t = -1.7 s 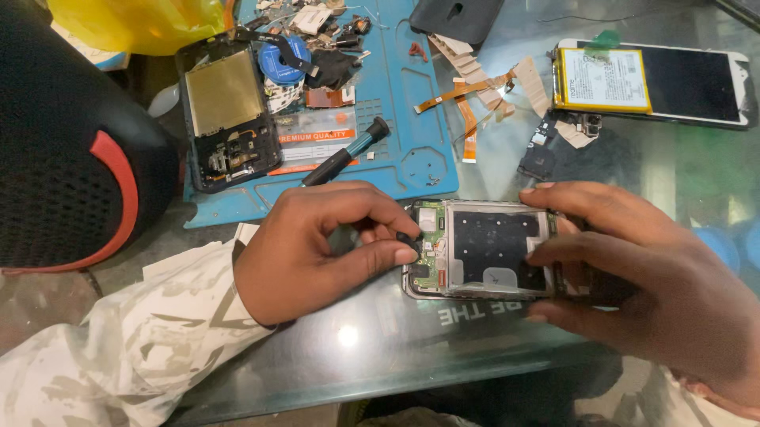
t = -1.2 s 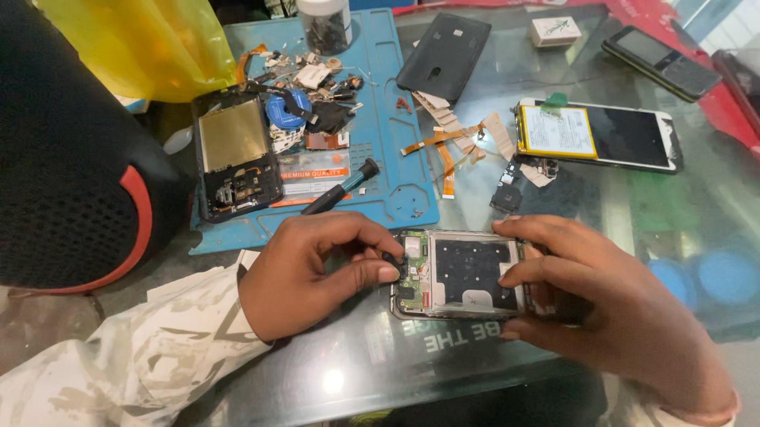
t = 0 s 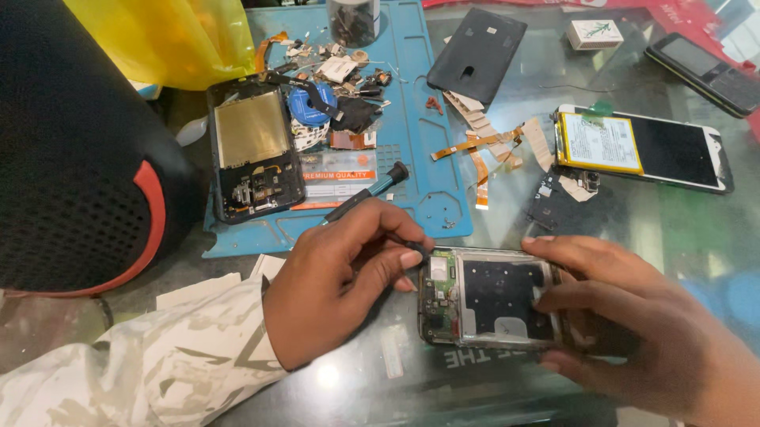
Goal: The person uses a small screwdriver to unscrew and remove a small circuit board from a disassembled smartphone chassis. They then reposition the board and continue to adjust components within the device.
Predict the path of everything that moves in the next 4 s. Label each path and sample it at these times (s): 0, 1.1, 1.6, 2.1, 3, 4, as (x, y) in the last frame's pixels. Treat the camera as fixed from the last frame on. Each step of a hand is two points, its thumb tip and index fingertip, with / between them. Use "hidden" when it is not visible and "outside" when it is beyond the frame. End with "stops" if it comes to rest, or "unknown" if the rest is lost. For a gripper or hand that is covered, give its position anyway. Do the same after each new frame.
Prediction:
small black screwdriver: (419, 250) (413, 259) (414, 266) (416, 269) (421, 275) (414, 267)
open smartphone chassis with silver frame: (522, 300) (525, 320) (525, 322) (522, 320) (530, 325) (531, 324)
left hand: (410, 257)/(415, 242) (411, 275)/(418, 258) (413, 282)/(420, 265) (408, 284)/(415, 264) (425, 291)/(417, 272) (417, 281)/(417, 266)
right hand: (551, 365)/(546, 302) (566, 400)/(545, 305) (569, 395)/(540, 304) (567, 389)/(543, 300) (568, 398)/(542, 307) (567, 397)/(542, 307)

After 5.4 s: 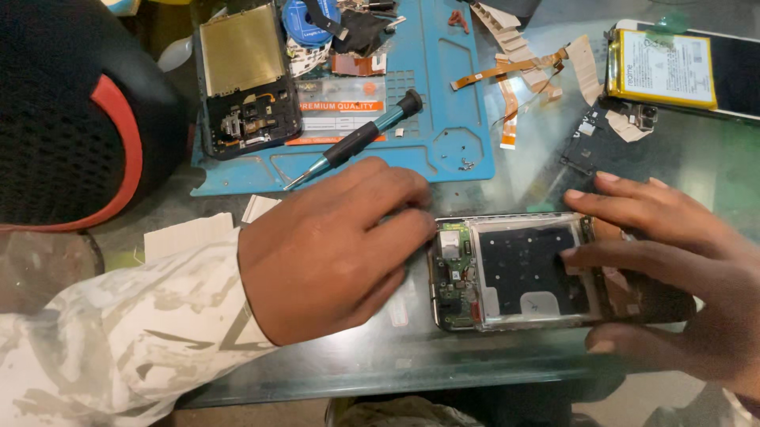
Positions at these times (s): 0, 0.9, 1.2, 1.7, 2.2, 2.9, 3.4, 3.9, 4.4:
small green circuit board: (456, 274) (456, 274) (456, 274) (456, 274) (456, 274) (455, 233) (455, 234) (456, 241) (462, 245)
left hand: (400, 256)/(425, 231) (418, 280)/(421, 238) (443, 321)/(460, 241) (444, 328)/(483, 238) (437, 319)/(455, 250) (443, 313)/(456, 254) (490, 272)/(500, 248) (410, 242)/(447, 206) (404, 197)/(423, 163)

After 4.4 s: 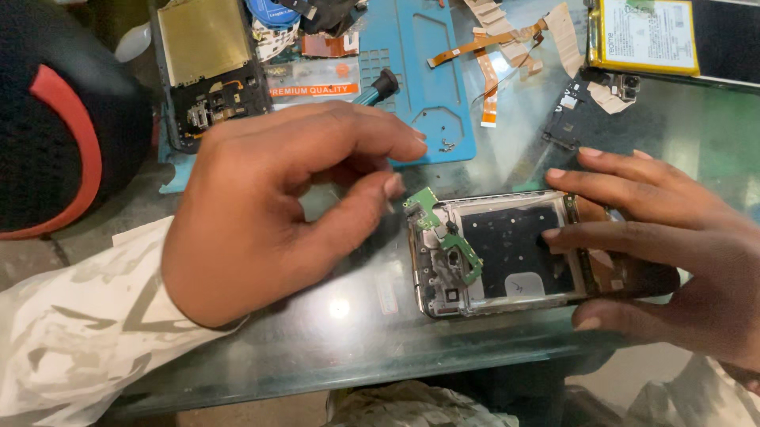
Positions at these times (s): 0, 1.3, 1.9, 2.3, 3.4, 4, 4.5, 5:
small black screwdriver: hidden (374, 179) (408, 214) (410, 184) (414, 220) (419, 227) (417, 225) (414, 221)
small green circuit board: (444, 235) (444, 235) (447, 252) (438, 274) stops
left hand: (381, 184)/(400, 147) (372, 208)/(355, 180) (417, 240)/(410, 215) (406, 207)/(404, 175) (403, 239)/(417, 213) stops
right hand: (582, 330)/(558, 239) (589, 331)/(565, 235) (594, 319)/(569, 242) (588, 321)/(579, 241) (454, 341)/(440, 203) (453, 345)/(441, 207) stops

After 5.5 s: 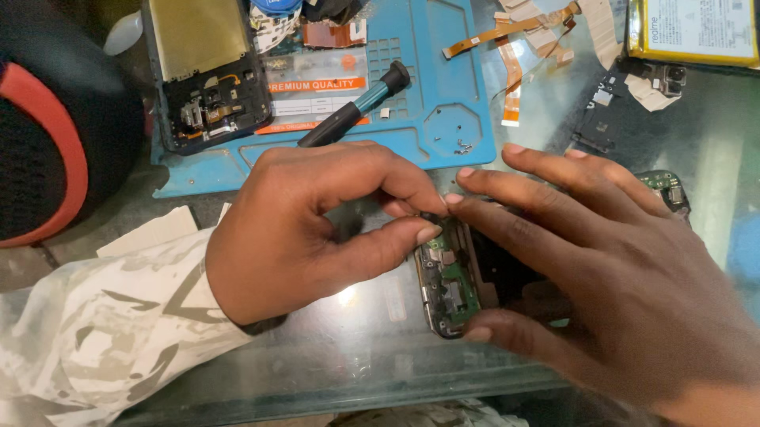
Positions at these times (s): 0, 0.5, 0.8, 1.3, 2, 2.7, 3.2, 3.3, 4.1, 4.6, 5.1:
small black screwdriver: (431, 219) (433, 225) (428, 230) (420, 231) (428, 233) (423, 223) (427, 228) (428, 230) (429, 214) (426, 213) (424, 207)
left hand: (421, 236)/(428, 206) (424, 243)/(426, 209) (424, 249)/(429, 220) (416, 251)/(417, 224) (421, 253)/(422, 227) (412, 243)/(410, 212) (420, 245)/(419, 216) (418, 246)/(418, 217) (426, 230)/(419, 205) (431, 227)/(423, 201) (427, 220)/(422, 193)

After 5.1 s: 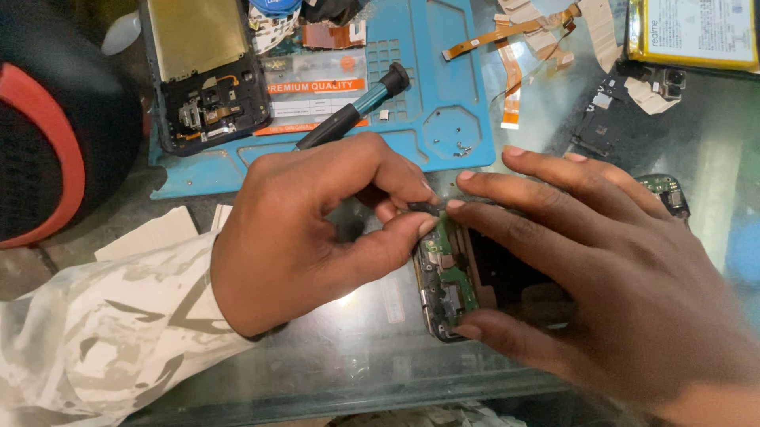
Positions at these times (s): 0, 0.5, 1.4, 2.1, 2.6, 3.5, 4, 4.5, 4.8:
small black screwdriver: (424, 209) (416, 195) (420, 211) (417, 205) (413, 199) hidden hidden hidden (405, 175)
small green circuit board: (452, 269) (451, 268) (451, 270) (451, 269) (450, 269) (474, 251) (492, 244) (494, 242) (498, 262)
open smartphone chassis with silver frame: (551, 257) (550, 257) (549, 258) (550, 258) (549, 258) (550, 255) (542, 235) stops
left hand: (426, 221)/(422, 195) (414, 213)/(404, 191) (420, 231)/(412, 203) (418, 223)/(411, 198) (411, 215)/(407, 189) (447, 264)/(430, 214) (450, 261)/(453, 234) (465, 268)/(462, 221) (462, 275)/(464, 221)
right hand: (466, 326)/(461, 202) (465, 323)/(461, 202) (466, 322)/(462, 202) (464, 324)/(460, 201) (468, 323)/(460, 201) (473, 310)/(505, 203) (519, 252)/(533, 216) (512, 265)/(517, 239) (489, 290)/(521, 261)

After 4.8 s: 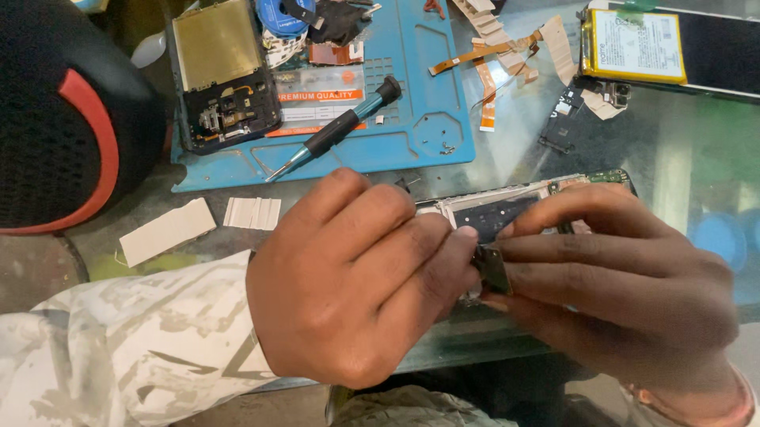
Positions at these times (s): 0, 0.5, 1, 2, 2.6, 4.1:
small green circuit board: (492, 267) (496, 270) (496, 255) (476, 244) (453, 240) (490, 239)
left hand: (458, 280)/(461, 228) (451, 261)/(465, 226) (456, 272)/(470, 236) (423, 274)/(431, 267) (425, 298)/(419, 278) (455, 233)/(460, 218)
right hand: (483, 295)/(512, 266) (497, 281)/(508, 265) (513, 256)/(501, 223) (503, 299)/(513, 282) (494, 319)/(496, 290) (510, 238)/(510, 222)

